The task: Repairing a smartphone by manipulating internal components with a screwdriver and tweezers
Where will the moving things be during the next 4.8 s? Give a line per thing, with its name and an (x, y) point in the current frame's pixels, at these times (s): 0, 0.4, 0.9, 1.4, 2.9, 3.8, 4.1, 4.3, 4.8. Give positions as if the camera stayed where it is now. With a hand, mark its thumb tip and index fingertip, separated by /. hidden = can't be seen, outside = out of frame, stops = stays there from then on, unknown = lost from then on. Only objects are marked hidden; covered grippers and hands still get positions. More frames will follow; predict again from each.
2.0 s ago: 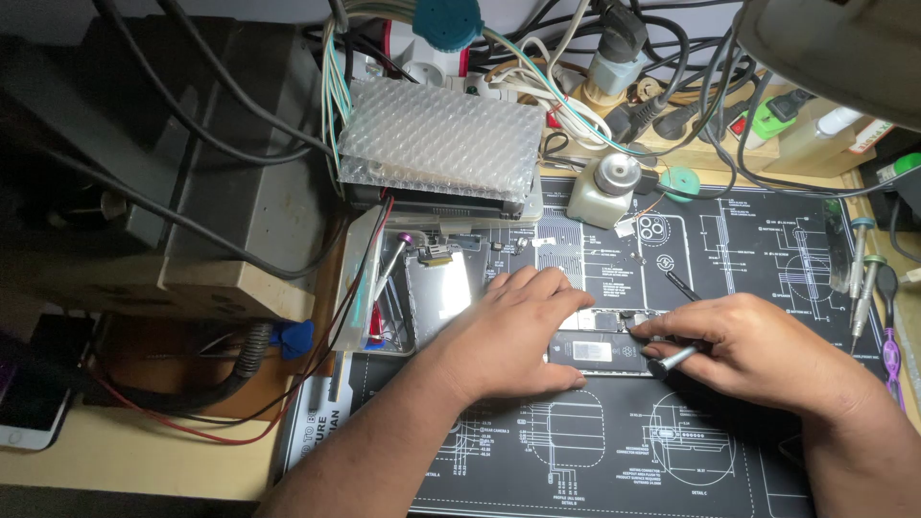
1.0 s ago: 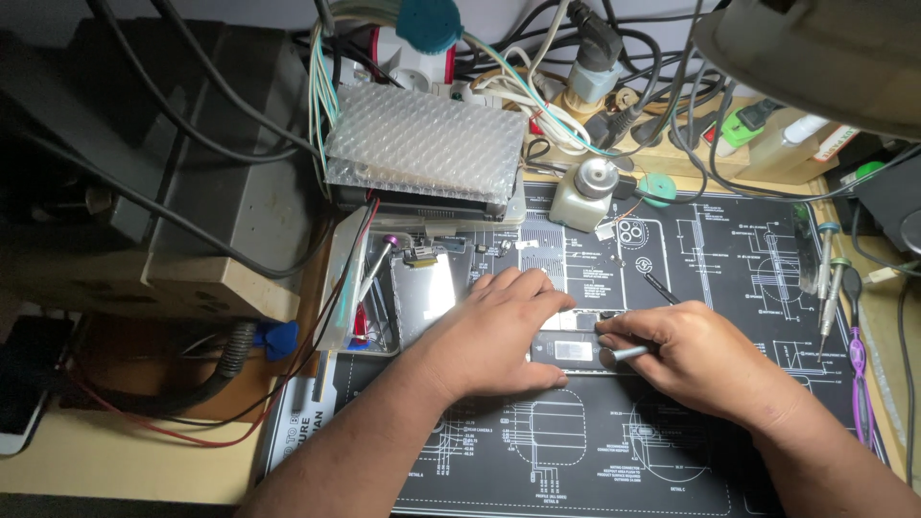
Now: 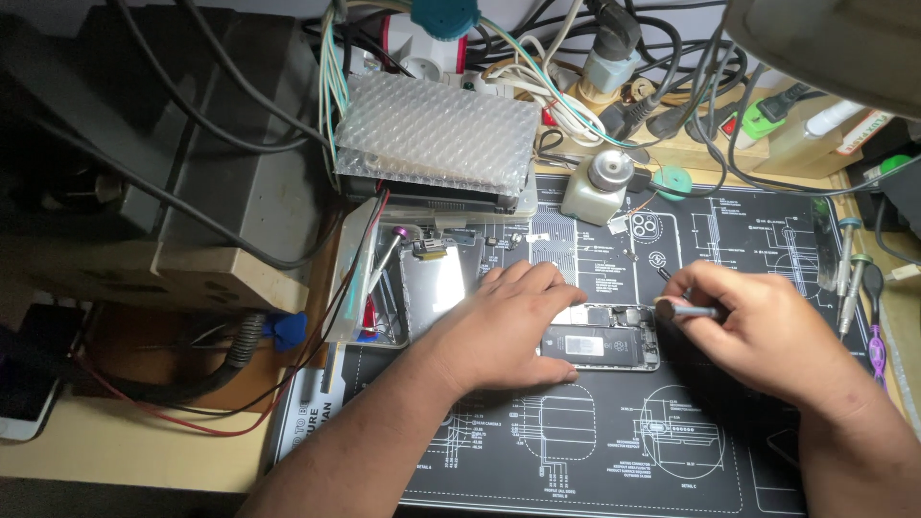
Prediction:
opened smartphone chassis: (594, 337) (608, 359) (606, 374) (603, 372) (602, 373) (605, 374) (615, 371) (619, 367) (606, 337)
black phone battery: (593, 345) (616, 366) (614, 379) (612, 377) (612, 377) (671, 368) (719, 247) (719, 234) (695, 226)
silver precision screwdriver with black cap: (695, 311) (675, 315) (642, 336) (635, 333) (648, 362) (660, 373) (784, 248) (770, 233) (746, 215)
left hand: (573, 376)/(585, 300) (620, 410)/(585, 309) (581, 353)/(568, 343) (581, 354)/(568, 344) (581, 352)/(572, 339) (584, 351)/(569, 341) (640, 407)/(583, 335) (627, 430)/(597, 337) (580, 379)/(611, 283)
right hand: (684, 314)/(674, 311) (652, 323)/(683, 334) (636, 349)/(645, 339) (621, 342)/(655, 342) (654, 364)/(616, 348) (667, 381)/(647, 379) (754, 259)/(763, 244) (741, 240)/(751, 216) (716, 224)/(733, 191)

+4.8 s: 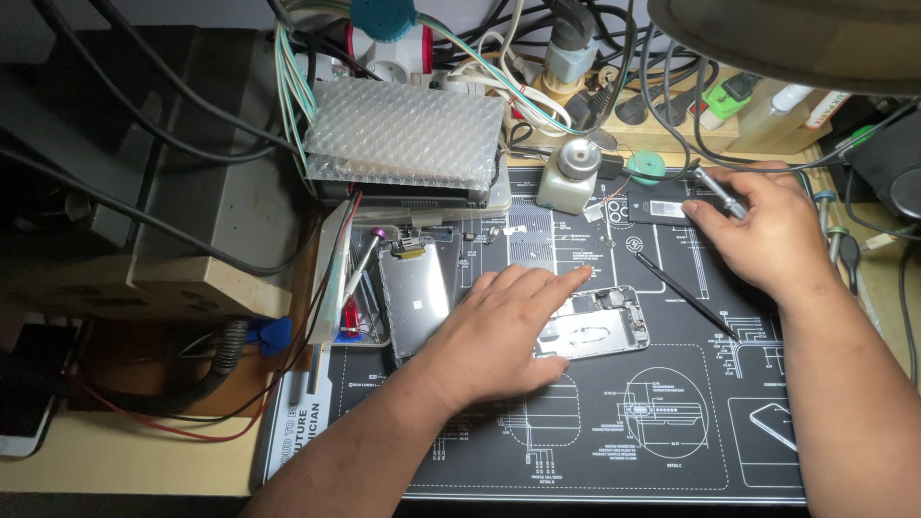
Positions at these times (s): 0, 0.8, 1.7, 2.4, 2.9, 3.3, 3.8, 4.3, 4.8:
opened smartphone chassis: (584, 324) (578, 321) (587, 328) (585, 325) (583, 327) (585, 328) (603, 317) (599, 312) (592, 310)
silver precision screwdriver with black cap: (722, 196) (644, 304) (726, 231) (720, 230) (719, 226) (722, 227) (725, 236) (605, 307) (597, 313)
left hand: (561, 367)/(586, 271) (530, 366)/(557, 255) (550, 353)/(548, 263) (538, 376)/(553, 263) (527, 369)/(559, 251) (524, 360)/(560, 254) (549, 357)/(568, 255) (542, 350)/(561, 251) (537, 347)/(559, 250)
right hand: (693, 206)/(709, 173) (649, 306)/(622, 291) (726, 240)/(724, 230) (725, 247)/(735, 243) (717, 247)/(743, 253) (731, 249)/(743, 262) (694, 263)/(738, 215) (590, 326)/(608, 257) (588, 332)/(594, 274)

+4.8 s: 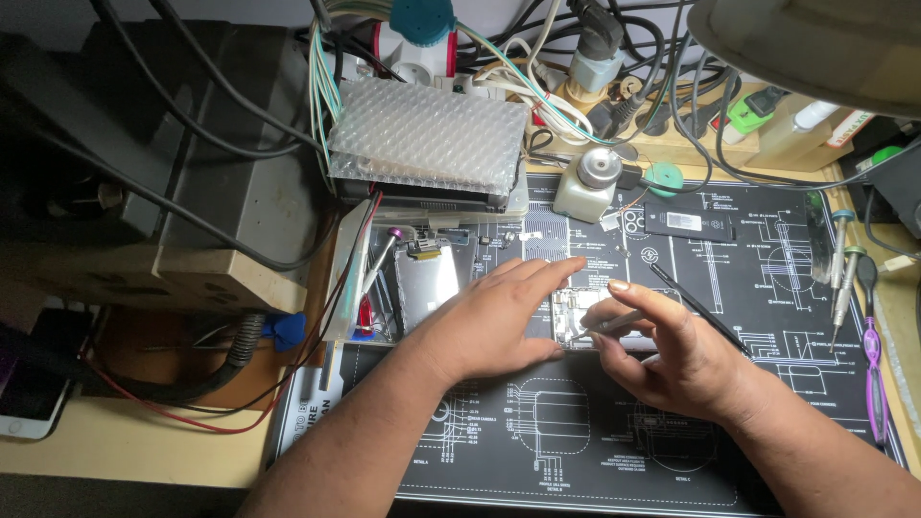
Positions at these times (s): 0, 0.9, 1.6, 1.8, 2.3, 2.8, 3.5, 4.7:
silver precision screwdriver with black cap: (613, 322) (602, 326) (601, 327) (598, 328) (593, 334) (600, 336) (596, 329) (638, 309)
right hand: (602, 341)/(612, 283) (599, 343)/(603, 294) (606, 354)/(616, 302) (603, 353)/(612, 305) (598, 355)/(589, 319) (609, 360)/(589, 334) (609, 349)/(604, 313) (624, 331)/(671, 279)

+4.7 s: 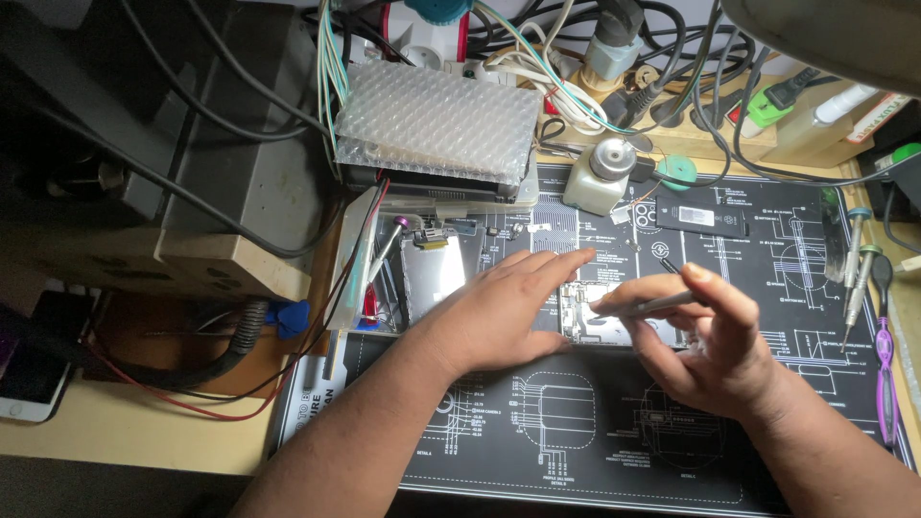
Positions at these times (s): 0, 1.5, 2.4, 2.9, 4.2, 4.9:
silver precision screwdriver with black cap: (651, 305) (656, 208) (616, 298) (602, 318) (605, 314) (614, 308)
left hand: (565, 348)/(594, 252) (565, 349)/(583, 245) (562, 347)/(584, 255) (558, 346)/(581, 243) stops
right hand: (634, 327)/(687, 275) (614, 249)/(633, 184) (607, 328)/(634, 265) (602, 332)/(608, 316) (606, 333)/(609, 290) (604, 327)/(630, 267)

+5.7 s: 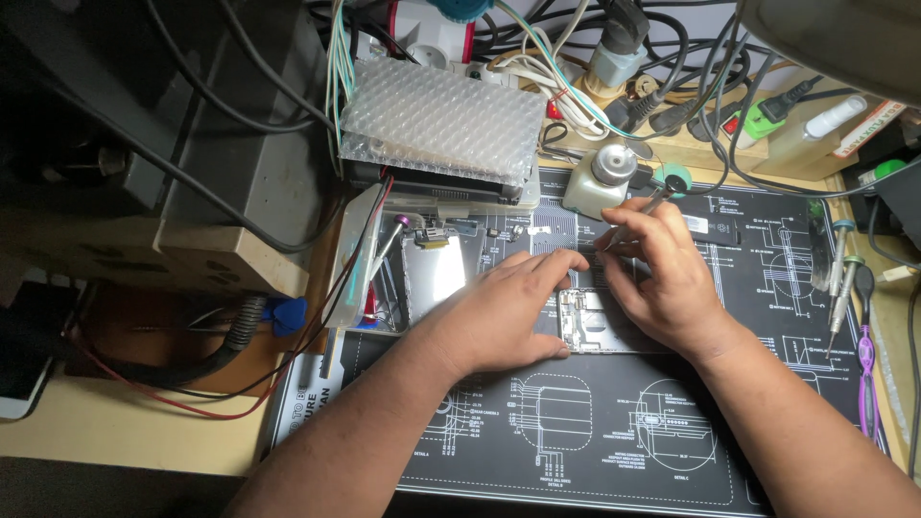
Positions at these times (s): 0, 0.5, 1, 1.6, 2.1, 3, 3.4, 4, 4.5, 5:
silver precision screwdriver with black cap: (642, 211) (646, 207) (706, 218) (614, 370) (590, 344) (588, 341) (587, 342) (599, 334) (594, 339) (594, 342)
right hand: (612, 250)/(612, 207) (608, 254)/(618, 193) (666, 250)/(663, 214) (623, 352)/(582, 347) (591, 357)/(584, 342) (588, 355)/(586, 338) (588, 353)/(586, 337) (604, 348)/(593, 332) (594, 354)/(589, 338) (590, 358)/(583, 343)

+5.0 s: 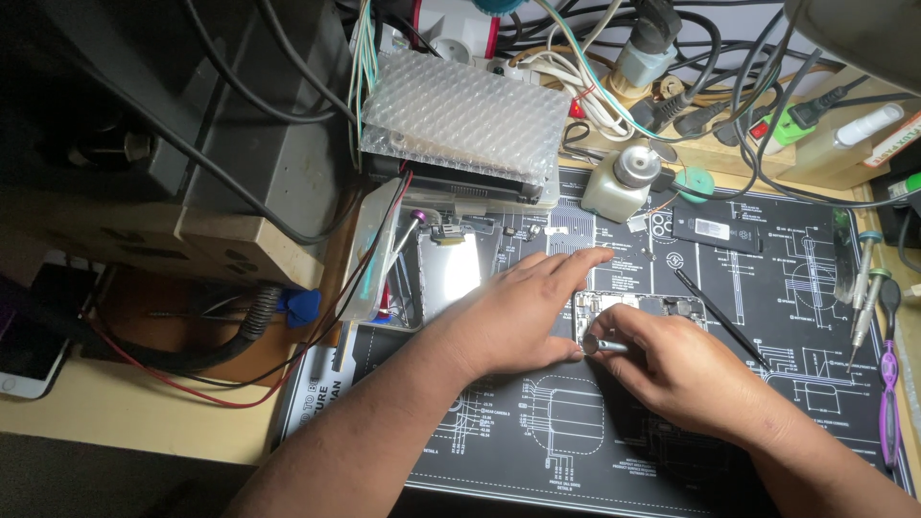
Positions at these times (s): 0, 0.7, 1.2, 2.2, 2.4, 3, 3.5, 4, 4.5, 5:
silver precision screwdriver with black cap: (609, 345) (599, 339) (626, 335) (641, 241) (688, 241) (681, 295) (628, 322) (629, 322) (629, 318) (644, 319)
left hand: (578, 360)/(609, 255) (566, 363)/(614, 259) (571, 365)/(611, 253) (566, 367)/(581, 296) (569, 365)/(581, 298) (572, 351)/(585, 281) (570, 345)/(582, 287) stops
right hand: (604, 361)/(597, 346) (593, 352)/(599, 332) (628, 346)/(616, 332) (621, 254)/(625, 256) (648, 247)/(672, 273) (670, 322)/(729, 258) (616, 337)/(645, 291) (627, 341)/(657, 297) (611, 337)/(653, 300) (622, 336)/(676, 303)

